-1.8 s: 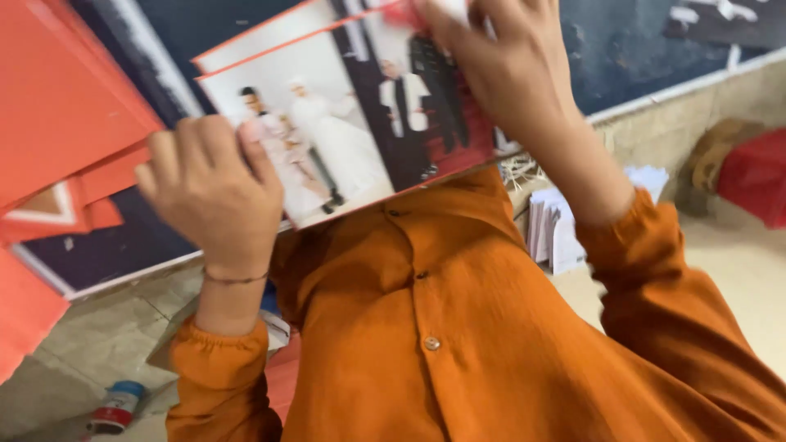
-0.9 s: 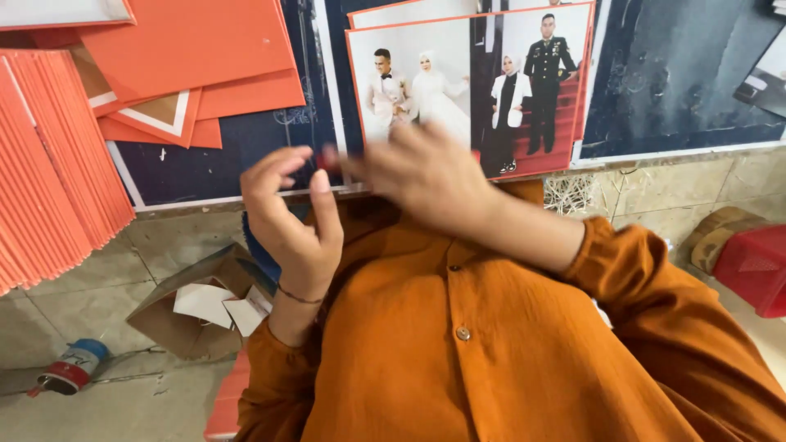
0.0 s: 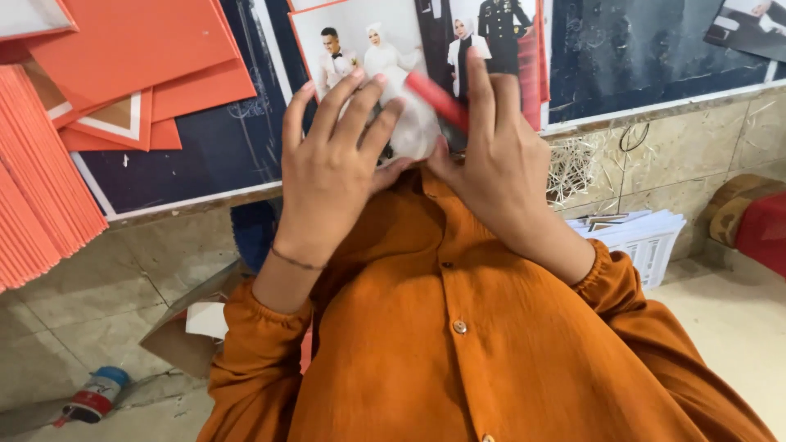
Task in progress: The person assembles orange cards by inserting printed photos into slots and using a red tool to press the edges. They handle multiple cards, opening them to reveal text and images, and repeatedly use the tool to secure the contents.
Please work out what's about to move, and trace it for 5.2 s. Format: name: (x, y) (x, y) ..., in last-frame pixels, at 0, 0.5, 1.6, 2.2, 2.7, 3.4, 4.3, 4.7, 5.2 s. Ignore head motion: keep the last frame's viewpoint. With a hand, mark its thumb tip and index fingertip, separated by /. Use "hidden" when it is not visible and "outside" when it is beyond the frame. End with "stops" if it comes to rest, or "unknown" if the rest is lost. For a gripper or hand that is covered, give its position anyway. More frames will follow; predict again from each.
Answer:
red plastic tool: (442, 103) (785, 33) (328, 102) (422, 98) (684, 27) (437, 67) outside outside (489, 96)
orange trifold wedding card: (420, 68) (465, 60) (421, 62) (421, 66) (443, 52) outside stops
orange cover with brown cardboard panel: hidden hidden hidden hidden hidden outside (435, 64) (431, 56) (383, 73)
left hand: (410, 146)/(395, 100) (446, 146)/(433, 109) (304, 175)/(282, 154) (310, 159)/(268, 132) (437, 179)/(379, 67) outside outside (475, 5)/outside (460, 63)/(433, 102)
right hand: (435, 130)/(483, 53) (705, 88)/(746, 71) (365, 136)/(348, 99) (456, 129)/(431, 98) (721, 44)/(623, 51) (442, 83)/(427, 55) outside unknown

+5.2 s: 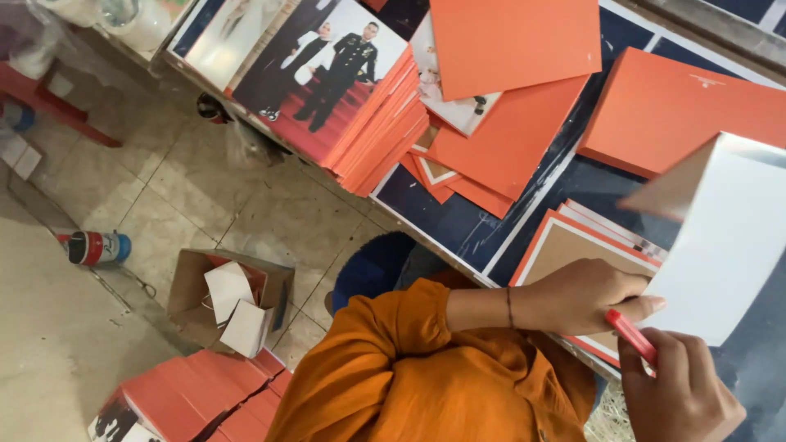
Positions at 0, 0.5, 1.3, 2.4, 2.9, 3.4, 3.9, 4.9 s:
red plastic tool: (632, 338) (604, 340) outside (782, 388) (754, 402) (684, 338) (680, 332) (692, 332)
orange cover with brown cardboard panel: (577, 264) (577, 264) (577, 264) (577, 264) (577, 264) (577, 264) (577, 264) (639, 235)
folded wedding photo insert: (718, 239) (705, 285) (591, 190) (712, 307) (694, 286) (665, 261) (664, 253) (650, 238)
left hand: (659, 306)/(615, 310) (633, 307)/(618, 336) (506, 172)/(504, 151) (565, 292)/(580, 294) (545, 275)/(523, 285) (525, 273)/(509, 270) (528, 261)/(513, 269) (552, 250)/(529, 263)
right hand: (635, 317)/(650, 337) (578, 328)/(605, 349) outside (767, 411)/(739, 357) (717, 364)/(720, 352) (676, 323)/(705, 309) (677, 319)/(699, 304) (680, 314)/(699, 303)

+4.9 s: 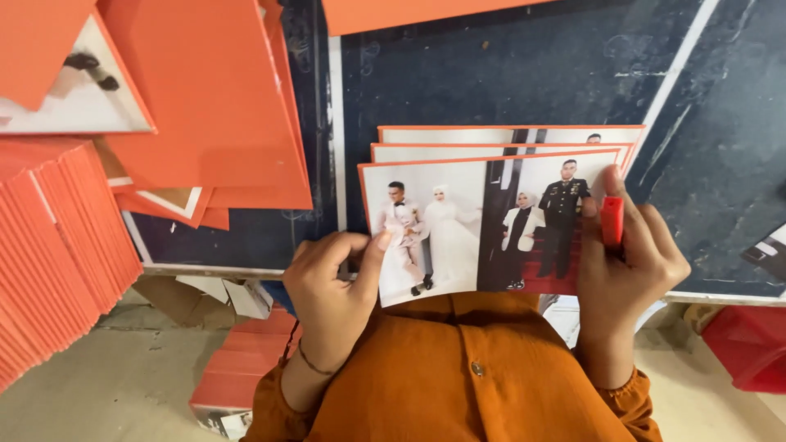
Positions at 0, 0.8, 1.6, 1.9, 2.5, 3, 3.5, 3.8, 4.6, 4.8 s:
red plastic tool: (612, 223) (589, 221) (584, 207) (684, 245) (643, 263) (620, 249) (594, 235) (620, 242) (543, 253) (509, 267)
orange cover with brown cardboard panel: (491, 160) (468, 157) (468, 144) hidden hidden hidden hidden hidden hidden hidden
folded wedding photo insert: (484, 227) (492, 226) (492, 235) (497, 237) (488, 240) (484, 233) (481, 232) (476, 248) (487, 239) (480, 239)
left hand: (388, 237)/(373, 261) (390, 240)/(371, 258) (394, 240)/(372, 264) (413, 232)/(362, 239) (414, 226)/(357, 230) (412, 227)/(353, 226) (406, 226)/(353, 233) (393, 214)/(346, 216) (400, 229)/(345, 227) (387, 227)/(353, 235)
right hand: (596, 197)/(619, 172) (609, 214)/(612, 175) (604, 213)/(609, 173) (621, 247)/(624, 208) (565, 276)/(576, 273) (555, 263)/(568, 277) (554, 256)/(580, 276) (544, 258)/(615, 265) (585, 275)/(556, 250) unknown

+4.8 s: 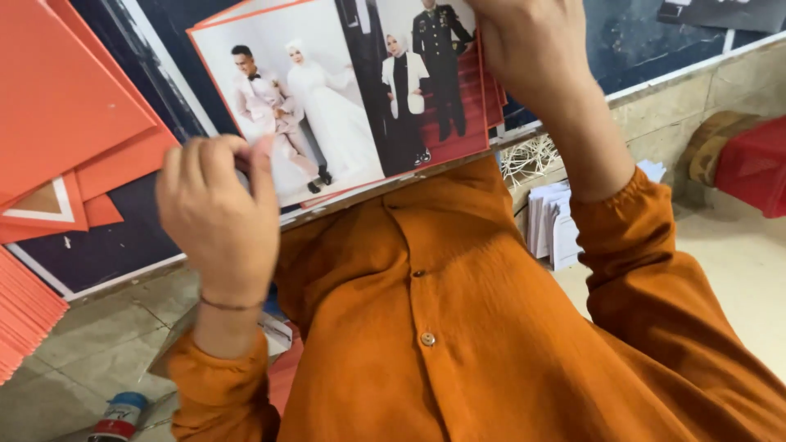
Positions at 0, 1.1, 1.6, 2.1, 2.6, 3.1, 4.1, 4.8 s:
red plastic tool: (426, 135) (307, 256) (415, 140) (387, 99) outside (384, 145) (386, 147) outside
folded wedding photo insert: (354, 92) (350, 109) (364, 99) (407, 59) (353, 100) (360, 85) (372, 92) (372, 92)
left hand: (271, 136)/(240, 160) (289, 186)/(238, 130) (356, 184)/(291, 91) (438, 170)/(424, 104) (298, 201)/(224, 159) (282, 195)/(218, 175) outside outside

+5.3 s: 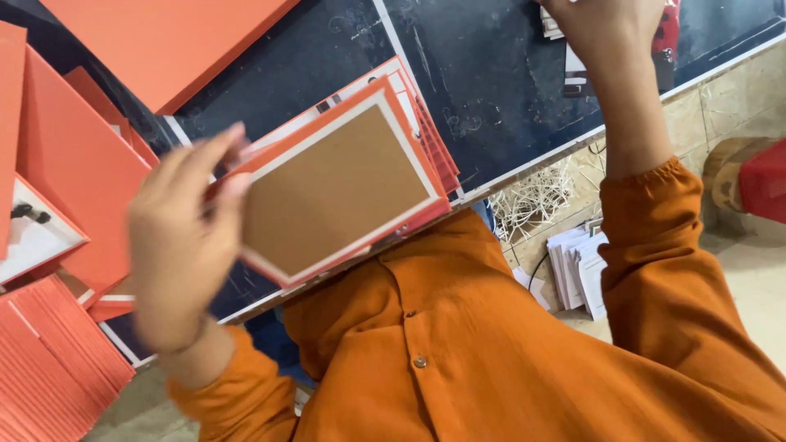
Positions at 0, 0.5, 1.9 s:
orange cover with brown cardboard panel: (332, 184) (321, 193) (330, 213)
left hand: (239, 177)/(244, 149) (364, 203)/(369, 158) (85, 312)/(51, 283)

